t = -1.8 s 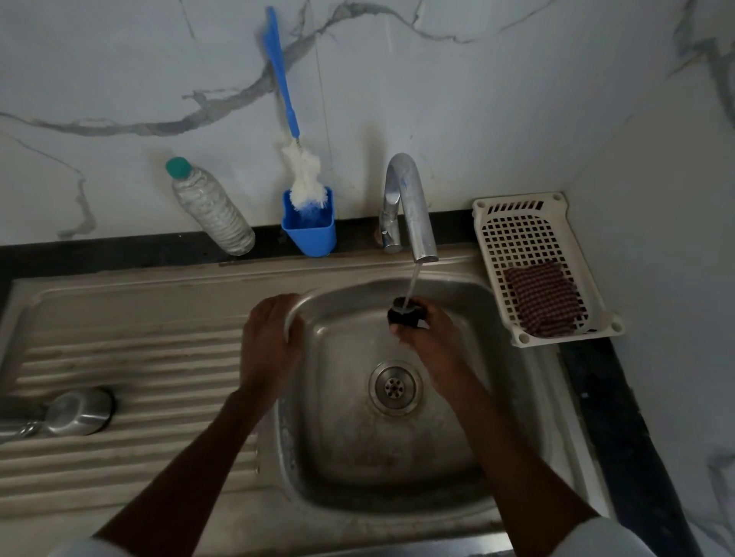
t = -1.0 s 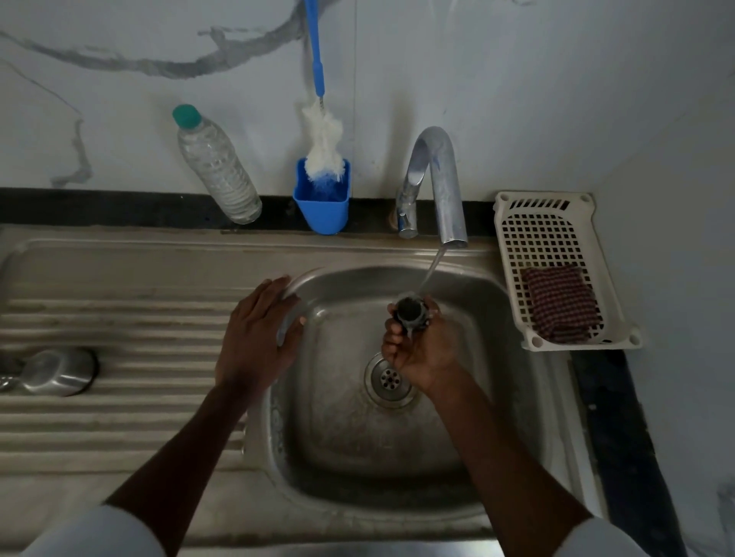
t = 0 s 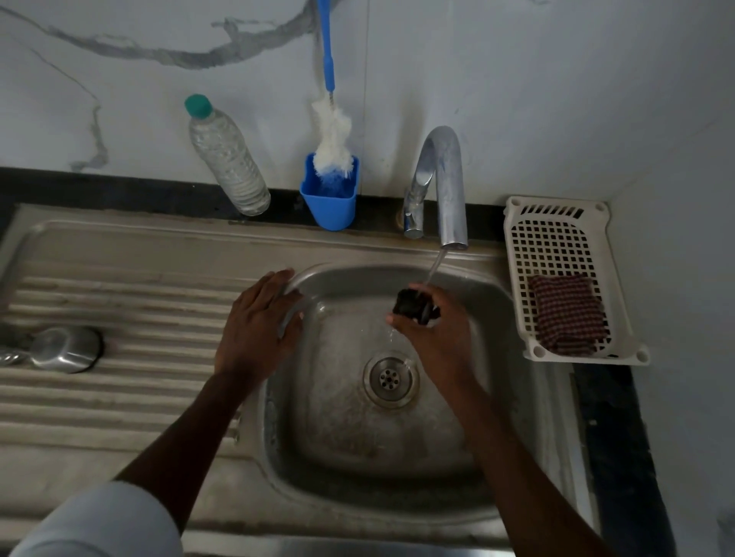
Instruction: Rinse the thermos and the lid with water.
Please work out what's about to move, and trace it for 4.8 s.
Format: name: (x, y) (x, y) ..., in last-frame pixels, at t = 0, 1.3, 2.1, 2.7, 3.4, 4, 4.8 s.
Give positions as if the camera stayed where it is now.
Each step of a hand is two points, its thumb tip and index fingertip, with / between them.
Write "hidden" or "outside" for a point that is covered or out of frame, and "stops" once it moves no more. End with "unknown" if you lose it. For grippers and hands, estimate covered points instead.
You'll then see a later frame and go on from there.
right hand: (394, 319)/(410, 289) (392, 317)/(410, 292) (393, 324)/(401, 285) (405, 315)/(419, 278) (425, 300)/(398, 303) (398, 316)/(411, 287) (395, 316)/(417, 284)

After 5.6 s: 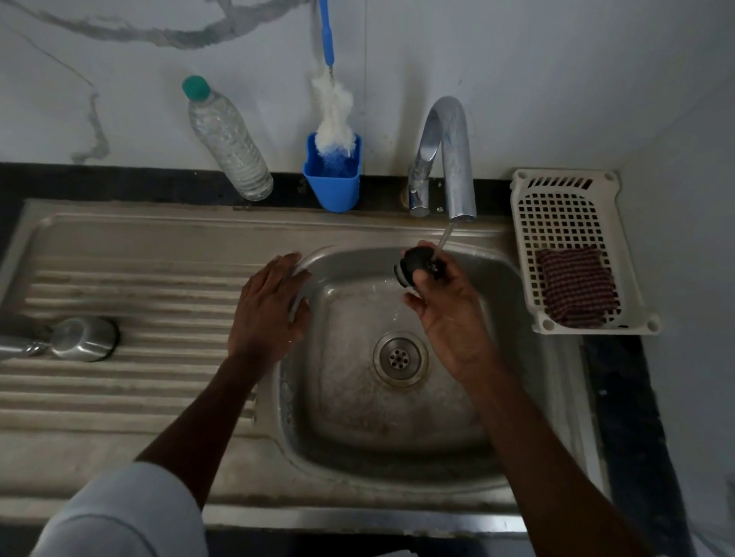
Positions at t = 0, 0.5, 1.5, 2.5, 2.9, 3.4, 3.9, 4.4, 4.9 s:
black thermos stopper: (418, 266) (441, 282) (412, 353) (402, 360) (414, 317) (418, 278) (427, 276) (340, 358) (153, 337)
chrome tap handle: (419, 200) (418, 188) (420, 180) stops
left hand: (303, 305)/(303, 270) (399, 172)/(410, 181) (271, 367)/(259, 340) (283, 412)/(267, 360) (285, 414)/(267, 358) (285, 416)/(267, 358) (285, 418)/(268, 358) (192, 408)/(194, 377) (71, 433)/(82, 410)
right hand: (410, 280)/(415, 253) (432, 287)/(448, 264) (388, 375)/(408, 345) (391, 365)/(388, 347) (398, 333)/(398, 305) (406, 299)/(397, 281) (407, 295)/(405, 273) (303, 367)/(315, 352) (124, 367)/(131, 323)

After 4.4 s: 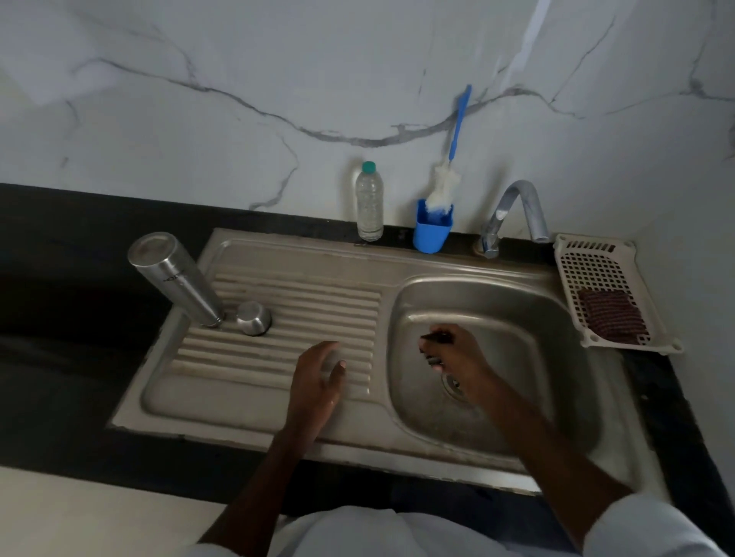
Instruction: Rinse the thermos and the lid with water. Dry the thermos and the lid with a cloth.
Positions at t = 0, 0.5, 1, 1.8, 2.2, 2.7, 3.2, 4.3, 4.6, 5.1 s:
black thermos stopper: (436, 346) (303, 320) (297, 321) stops
red checkered cloth: (612, 316) (612, 316) (612, 316) (612, 316) (612, 316) (605, 309) (624, 306) (363, 330) (308, 313) (275, 310)
left hand: (337, 364)/(332, 348) (244, 377)/(248, 365) (242, 370)/(245, 367) (396, 363)/(393, 334) (524, 331)/(511, 320) (591, 298)/(606, 310) (579, 297)/(598, 312) (252, 359)/(242, 340) (181, 329)/(159, 323) (195, 300)/(146, 290)
right hand: (414, 344)/(423, 336) (290, 333)/(298, 304) (285, 338)/(299, 304) (435, 381)/(440, 356) (551, 356)/(564, 336) (596, 311)/(604, 298) (629, 294)/(618, 295) (367, 323)/(351, 321) (307, 305)/(296, 303) (267, 304)/(267, 298)

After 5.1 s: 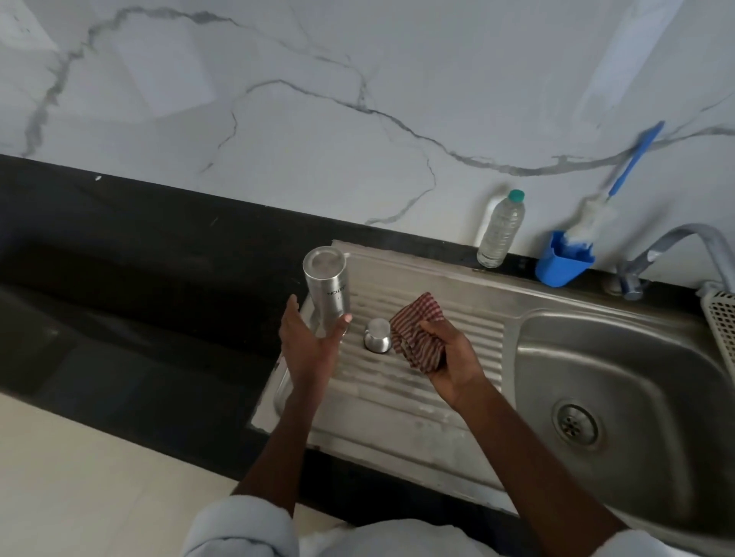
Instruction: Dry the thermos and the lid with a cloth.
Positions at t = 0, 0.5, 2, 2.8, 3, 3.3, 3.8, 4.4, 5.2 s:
steel thermos body: (330, 289) (339, 264) (538, 309) (552, 299) (546, 310) (560, 322) (566, 319) (564, 322) (570, 338)
red checkered cloth: (418, 332) (438, 319) (621, 298) (624, 299) (609, 320) (641, 246) (641, 258) (634, 328) (652, 266)
left hand: (352, 314)/(297, 298) (369, 280)/(339, 266) (554, 276)/(599, 282) (591, 263)/(590, 272) (580, 276)/(568, 281) (582, 278)/(599, 290) (586, 286)/(591, 275) (601, 294)/(612, 306) (598, 284)/(611, 292)
right hand: (421, 327)/(414, 319) (444, 315)/(439, 307) (620, 313)/(617, 268) (628, 320)/(633, 272) (613, 342)/(610, 296) (637, 259)/(628, 235) (650, 274)/(651, 237) (643, 347)/(650, 297) (653, 284)/(663, 247)

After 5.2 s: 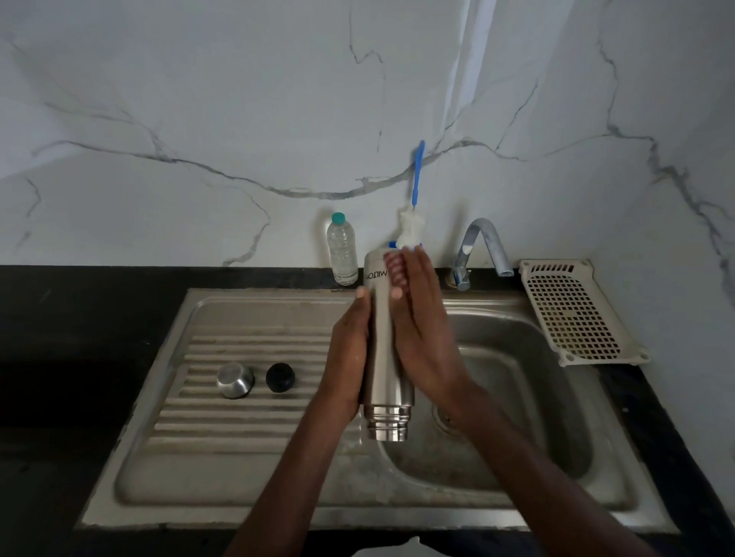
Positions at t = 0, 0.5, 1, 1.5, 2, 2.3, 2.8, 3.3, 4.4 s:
steel thermos body: (387, 342) (376, 334) (390, 334) (404, 358) (339, 320) (335, 323) (347, 330) (342, 320) (345, 341)
red checkered cloth: (397, 271) (390, 330) (410, 285) (427, 268) (375, 342) (379, 348) (413, 385) (390, 336) (413, 342)
left hand: (368, 294)/(393, 296) (356, 274)/(374, 291) (378, 268)/(385, 273) (396, 296)/(417, 299) (333, 273)/(334, 292) (330, 282)/(328, 301) (329, 279)/(329, 293) (333, 274)/(348, 287) (315, 283)/(349, 297)
right hand: (398, 287)/(408, 252) (389, 345)/(400, 296) (412, 287)/(391, 275) (423, 272)/(415, 255) (371, 366)/(368, 325) (395, 362)/(382, 332) (412, 349)/(390, 342) (391, 355)/(383, 323) (426, 332)/(407, 312)

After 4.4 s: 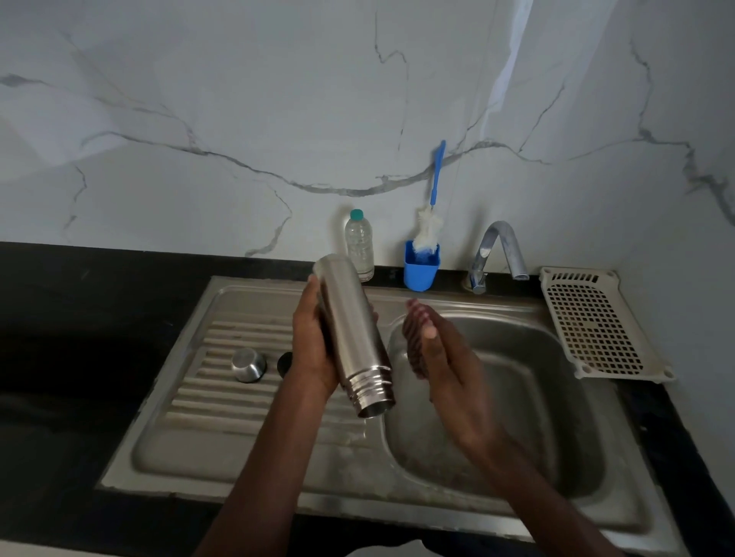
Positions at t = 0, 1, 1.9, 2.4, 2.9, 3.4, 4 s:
steel thermos body: (353, 333) (362, 366) (288, 329) (261, 315) (202, 327) (112, 334) (134, 358)
red checkered cloth: (417, 335) (374, 293) (367, 353) (330, 326) (246, 301) (239, 369) (247, 374)
left hand: (326, 274)/(360, 290) (414, 355)/(397, 314) (236, 302)/(275, 295) (266, 373)/(227, 314) (222, 310)/(239, 306) (175, 344)/(124, 323) (194, 371)/(152, 345)
right hand: (430, 326)/(414, 307) (371, 282)/(369, 297) (363, 325)/(341, 317) (348, 270)/(322, 276) (236, 316)/(237, 291) (251, 340)/(226, 355) (251, 351)/(242, 359)

